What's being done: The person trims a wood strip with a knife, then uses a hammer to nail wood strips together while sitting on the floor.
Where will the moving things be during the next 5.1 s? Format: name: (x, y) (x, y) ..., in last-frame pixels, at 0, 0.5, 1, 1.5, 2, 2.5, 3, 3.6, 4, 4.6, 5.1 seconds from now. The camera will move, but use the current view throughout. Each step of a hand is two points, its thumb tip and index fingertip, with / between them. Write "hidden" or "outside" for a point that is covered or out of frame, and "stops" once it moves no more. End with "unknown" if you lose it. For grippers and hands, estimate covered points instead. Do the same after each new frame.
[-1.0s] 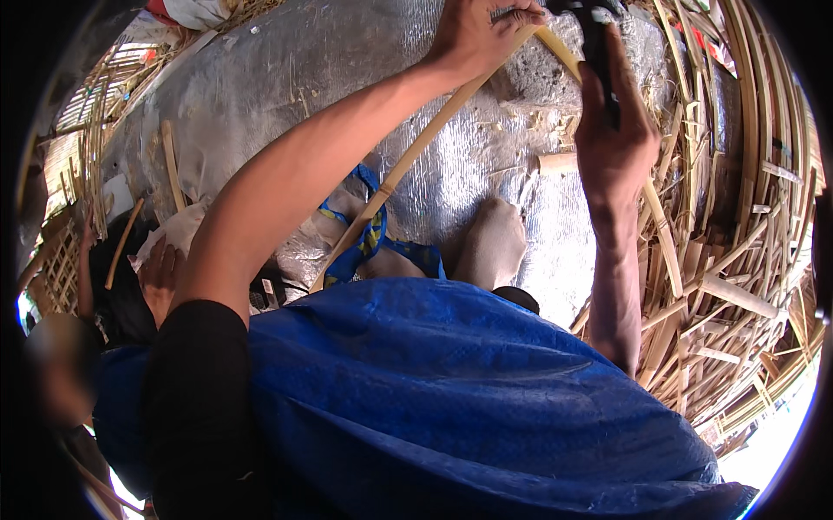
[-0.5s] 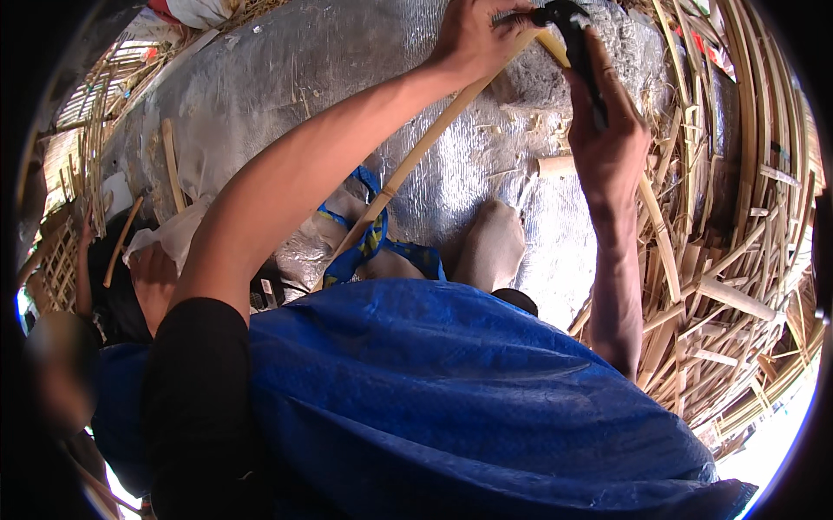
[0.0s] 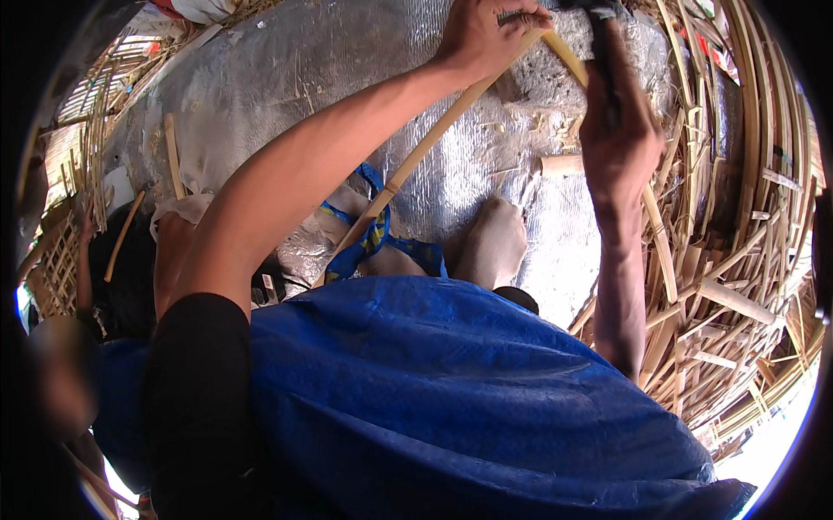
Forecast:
black claw hammer: (604, 49) (641, 66) (635, 56) (602, 42) (604, 43) (600, 42) (598, 41) (603, 57) (612, 46) (620, 47) (588, 52)
long bamboo strip: (416, 153) (417, 157) (419, 154) (421, 149) (415, 162) (402, 141) (398, 144) (389, 148) (385, 148) (377, 144) (376, 143)
left hand: (538, 20)/(533, 18) (540, 21)/(534, 16) (538, 22)/(536, 18) (532, 25)/(535, 17) (487, 89)/(456, 136) (476, 68)/(433, 108) (472, 76)/(437, 109) (480, 65)/(435, 101) (480, 65)/(435, 100) (480, 62)/(437, 95) (483, 59)/(438, 90)
right hand: (598, 70)/(619, 34) (596, 79)/(621, 43) (613, 72)/(648, 41) (590, 56)/(610, 45) (593, 56)/(609, 45) (591, 57)/(606, 47) (589, 56)/(605, 46) (595, 77)/(621, 49) (604, 70)/(639, 34) (616, 66)/(646, 35) (592, 76)/(617, 52)

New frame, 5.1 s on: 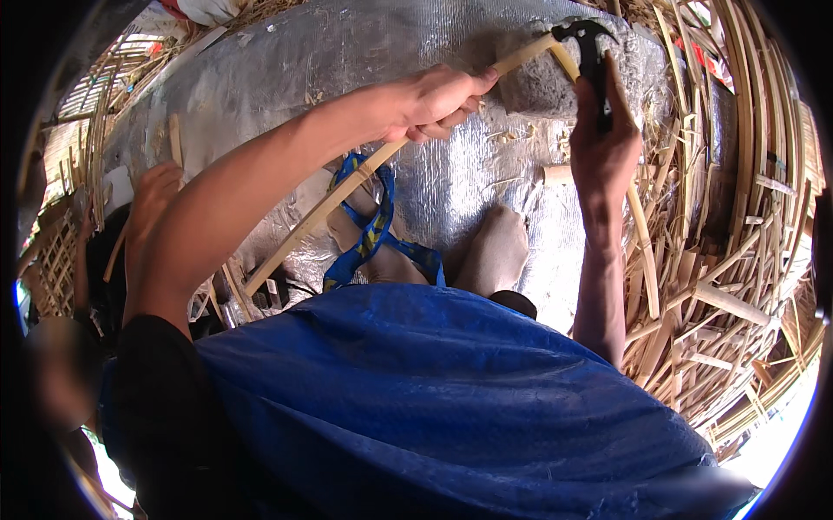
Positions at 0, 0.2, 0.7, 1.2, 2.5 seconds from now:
black claw hammer: (592, 68) (642, 80) (633, 80) (602, 30) (567, 15)
long bamboo strip: (388, 149) (396, 151) (392, 164) (393, 164) (413, 156)
narrow bamboo strip: (631, 192) (626, 183) (615, 166) (579, 90) (601, 143)
left hand: (493, 72)/(451, 101) (497, 74)/(456, 105) (500, 80)/(463, 116) (503, 76)/(464, 112) (209, 151)/(203, 145)
right hand: (595, 91)/(619, 68) (625, 93)/(661, 75) (624, 101)/(650, 84) (574, 36)/(590, 43) (549, 35)/(567, 39)

